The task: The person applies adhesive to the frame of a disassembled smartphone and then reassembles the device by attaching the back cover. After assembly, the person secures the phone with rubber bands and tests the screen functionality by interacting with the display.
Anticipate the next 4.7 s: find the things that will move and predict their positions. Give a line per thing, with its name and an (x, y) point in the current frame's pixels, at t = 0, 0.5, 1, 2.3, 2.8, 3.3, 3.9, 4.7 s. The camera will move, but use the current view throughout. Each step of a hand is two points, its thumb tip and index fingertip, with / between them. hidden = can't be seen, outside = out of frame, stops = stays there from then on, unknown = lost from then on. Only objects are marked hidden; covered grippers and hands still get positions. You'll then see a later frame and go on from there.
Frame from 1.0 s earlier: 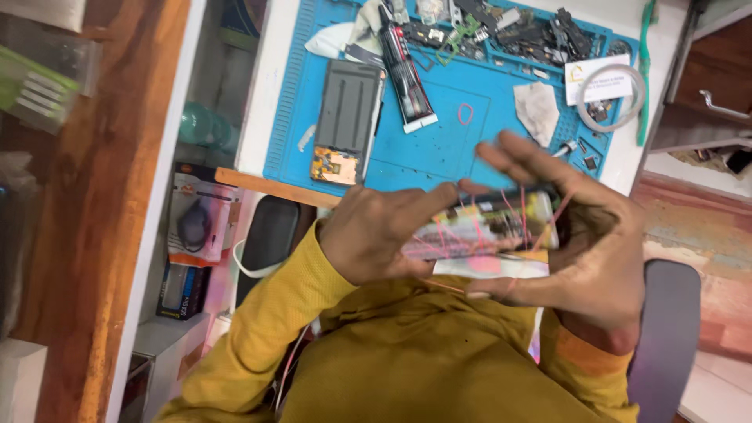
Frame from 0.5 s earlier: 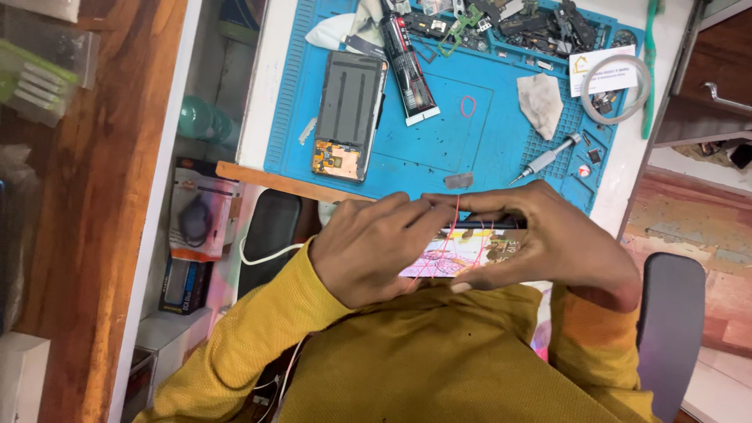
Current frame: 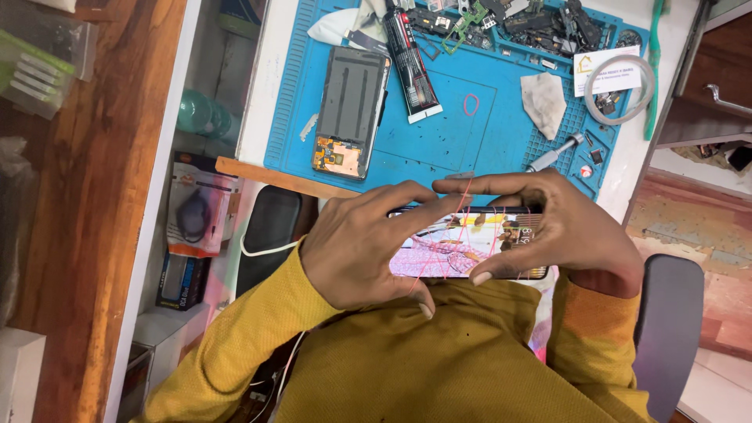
smartphone with lit screen: (465, 243) (458, 232) (483, 213) (481, 217) (482, 214) (485, 207) (499, 208) (286, 144)
left hand: (433, 316)/(460, 197) (404, 273)/(426, 174) (372, 214)/(402, 196) (434, 255)/(430, 173) (431, 253)/(430, 163) (430, 258)/(453, 157) (461, 257)/(486, 154) (313, 184)/(228, 100)
right hand: (478, 280)/(447, 194) (474, 244)/(469, 201) (505, 220)/(502, 180) (503, 222)/(492, 185) (501, 213)/(484, 179) (511, 197)/(489, 170) (517, 196)/(497, 173) (488, 192)/(481, 175)

